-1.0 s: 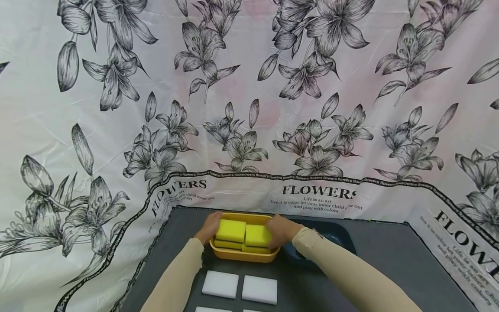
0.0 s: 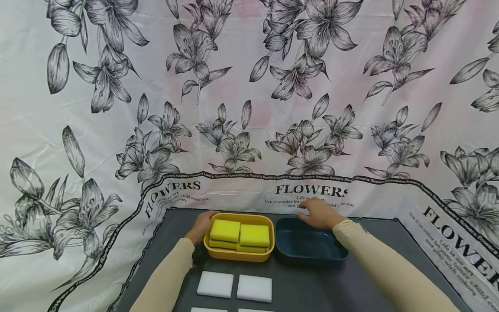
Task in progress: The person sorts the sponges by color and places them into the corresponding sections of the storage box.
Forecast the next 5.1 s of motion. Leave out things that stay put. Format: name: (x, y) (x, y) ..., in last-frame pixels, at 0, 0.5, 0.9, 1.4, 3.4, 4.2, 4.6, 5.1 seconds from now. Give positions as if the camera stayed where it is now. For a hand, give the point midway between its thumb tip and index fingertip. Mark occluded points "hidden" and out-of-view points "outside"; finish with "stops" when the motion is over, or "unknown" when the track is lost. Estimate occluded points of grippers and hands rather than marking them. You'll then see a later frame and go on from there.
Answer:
white sponge: (254, 288) (254, 288) (254, 288) (254, 288) (259, 289) (273, 270) (292, 251) (313, 241)
left hand: (220, 211) (218, 197) (235, 199) (258, 237) (254, 290) (268, 272) (287, 253) (308, 243)
right hand: (300, 210) (328, 207) (335, 211) (336, 218) (341, 226) stops

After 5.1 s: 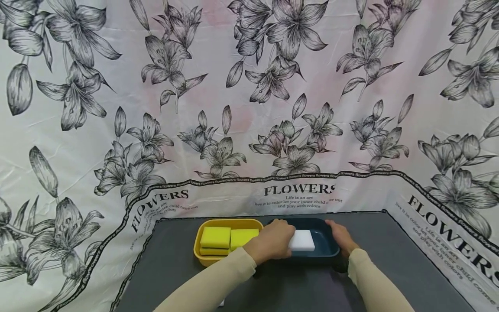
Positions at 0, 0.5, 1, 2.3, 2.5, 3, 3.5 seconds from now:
white sponge: (300, 240) (307, 236) (312, 239) stops
left hand: (295, 242) (303, 238) (308, 241) (315, 241) (314, 236) (306, 234) (292, 241)

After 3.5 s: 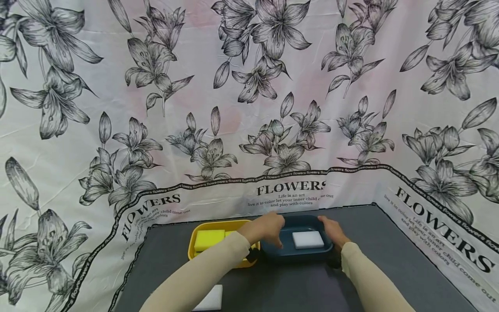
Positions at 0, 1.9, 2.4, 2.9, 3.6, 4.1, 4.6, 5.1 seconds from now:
white sponge: hidden hidden hidden (263, 302) (274, 265) (285, 251) (294, 239) (304, 234)

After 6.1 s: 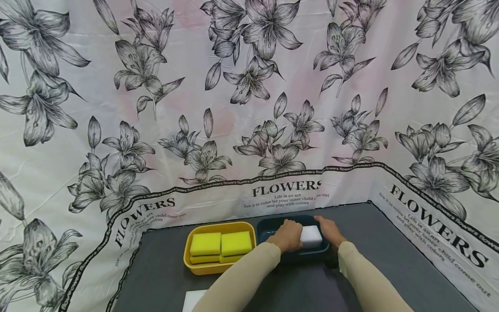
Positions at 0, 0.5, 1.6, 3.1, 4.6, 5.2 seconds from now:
left hand: (304, 238) (305, 239) (294, 238) (257, 265) unknown

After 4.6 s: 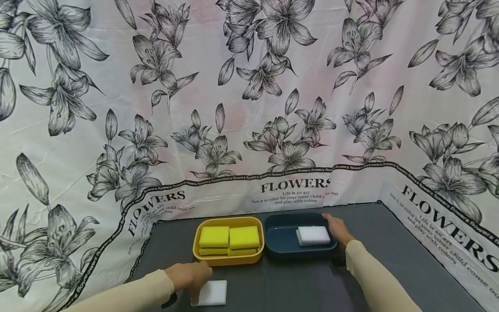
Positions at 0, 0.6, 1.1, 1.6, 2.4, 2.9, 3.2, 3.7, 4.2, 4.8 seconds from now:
white sponge: hidden (212, 289) (215, 289) (238, 272) (269, 241) (281, 231) (284, 231) (286, 235) (288, 237) (290, 238)

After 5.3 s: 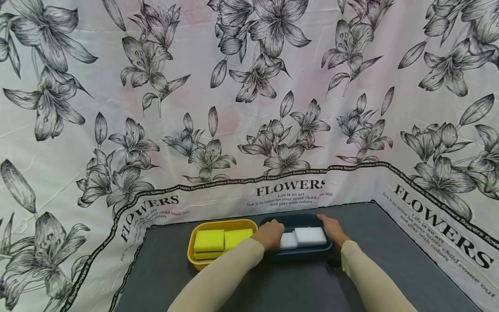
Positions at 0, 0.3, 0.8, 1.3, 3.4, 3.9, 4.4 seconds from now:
left hand: (284, 240) (282, 239) (276, 242) (272, 250) unknown

